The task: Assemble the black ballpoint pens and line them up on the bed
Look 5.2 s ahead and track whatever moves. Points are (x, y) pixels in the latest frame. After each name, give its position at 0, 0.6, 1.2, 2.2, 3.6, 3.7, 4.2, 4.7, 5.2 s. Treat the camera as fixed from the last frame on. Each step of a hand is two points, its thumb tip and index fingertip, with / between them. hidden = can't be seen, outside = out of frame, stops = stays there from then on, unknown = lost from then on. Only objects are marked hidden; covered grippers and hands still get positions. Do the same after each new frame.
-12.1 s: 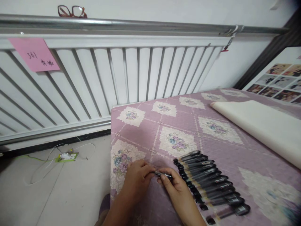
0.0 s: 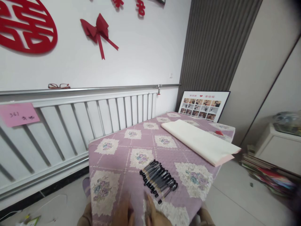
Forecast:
black ballpoint pen: hidden hidden hidden hidden (134, 215) (135, 215) (135, 217) (127, 206) (129, 212)
black pen cap: hidden hidden hidden hidden (141, 215) (141, 215) (143, 216) (144, 209) (143, 209)
left hand: (128, 209)/(129, 191) (129, 179)/(124, 160) (148, 184)/(150, 181) (153, 177)/(153, 177) (136, 217)/(136, 217) (136, 218)/(136, 218) (136, 219)/(135, 220) (127, 208)/(130, 207) (132, 213)/(133, 212)
right hand: (152, 213)/(147, 191) (156, 171)/(157, 154) unknown

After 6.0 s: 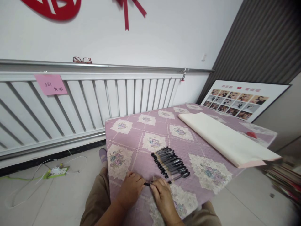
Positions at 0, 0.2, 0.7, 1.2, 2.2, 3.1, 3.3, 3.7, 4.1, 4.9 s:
black ballpoint pen: (142, 183) (142, 182) (142, 182) (142, 182) (141, 181) (140, 179) (131, 181) (130, 178) hidden hidden
black pen cap: (153, 184) (153, 184) (153, 184) (153, 184) hidden (147, 187) (150, 187) (150, 182) (136, 158) (134, 155)
left hand: (143, 184)/(145, 184) (143, 183)/(144, 184) (143, 183)/(144, 184) (143, 184)/(144, 184) (142, 182)/(144, 182) (141, 182)/(145, 177) (149, 191)/(152, 178) (149, 183)/(150, 182) (135, 159)/(136, 159) (134, 155)/(134, 156)
right hand: (152, 184)/(151, 189) (151, 185)/(151, 183) (151, 185)/(151, 182) (151, 185)/(151, 181) (157, 182)/(156, 181) (153, 184)/(149, 179) (158, 182)/(155, 178) stops

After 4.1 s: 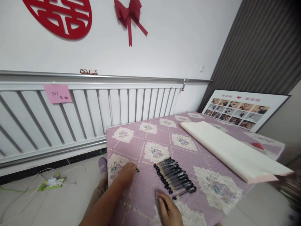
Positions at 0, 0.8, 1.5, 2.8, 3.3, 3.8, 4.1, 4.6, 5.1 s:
black ballpoint pen: hidden hidden (124, 174) (120, 168) (124, 166) stops
black pen cap: (137, 169) (135, 166) (126, 164) stops
black ballpoint pen: hidden hidden hidden hidden hidden hidden (162, 180) (153, 201) (151, 202)
left hand: (136, 171)/(137, 171) (135, 166)/(135, 168) (126, 173)/(124, 165) (135, 166)/(135, 168) (167, 176)/(167, 177) (178, 179)/(175, 177) (164, 179)/(163, 180) (150, 204)/(153, 203) (150, 203)/(154, 202)
right hand: (160, 199)/(157, 195) (159, 198)/(156, 194) (160, 197)/(156, 194) (160, 198)/(156, 195) (162, 198)/(157, 197) (163, 200)/(158, 195) (164, 198)/(159, 194) (161, 198)/(158, 197) (156, 196)/(154, 202)

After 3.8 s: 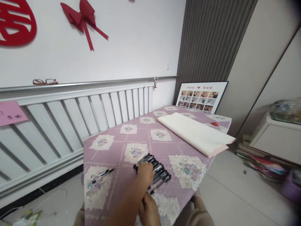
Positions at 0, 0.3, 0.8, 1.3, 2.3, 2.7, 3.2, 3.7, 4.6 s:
black ballpoint pen: hidden (138, 177) (130, 202) (128, 203) (120, 203) (123, 206) stops
black pen cap: hidden hidden (135, 198) (134, 197) (114, 196) (111, 197) stops
left hand: (153, 172)/(152, 170) (139, 176)/(140, 177) (128, 206)/(132, 203) (127, 205)/(133, 202) (119, 206)/(124, 200) (122, 206)/(127, 204) stops
right hand: (139, 197)/(134, 194) (139, 194)/(135, 193) (136, 195)/(134, 196) (130, 196)/(130, 203) (135, 199)/(133, 198) (131, 201)/(133, 212) (130, 203)/(131, 205) stops

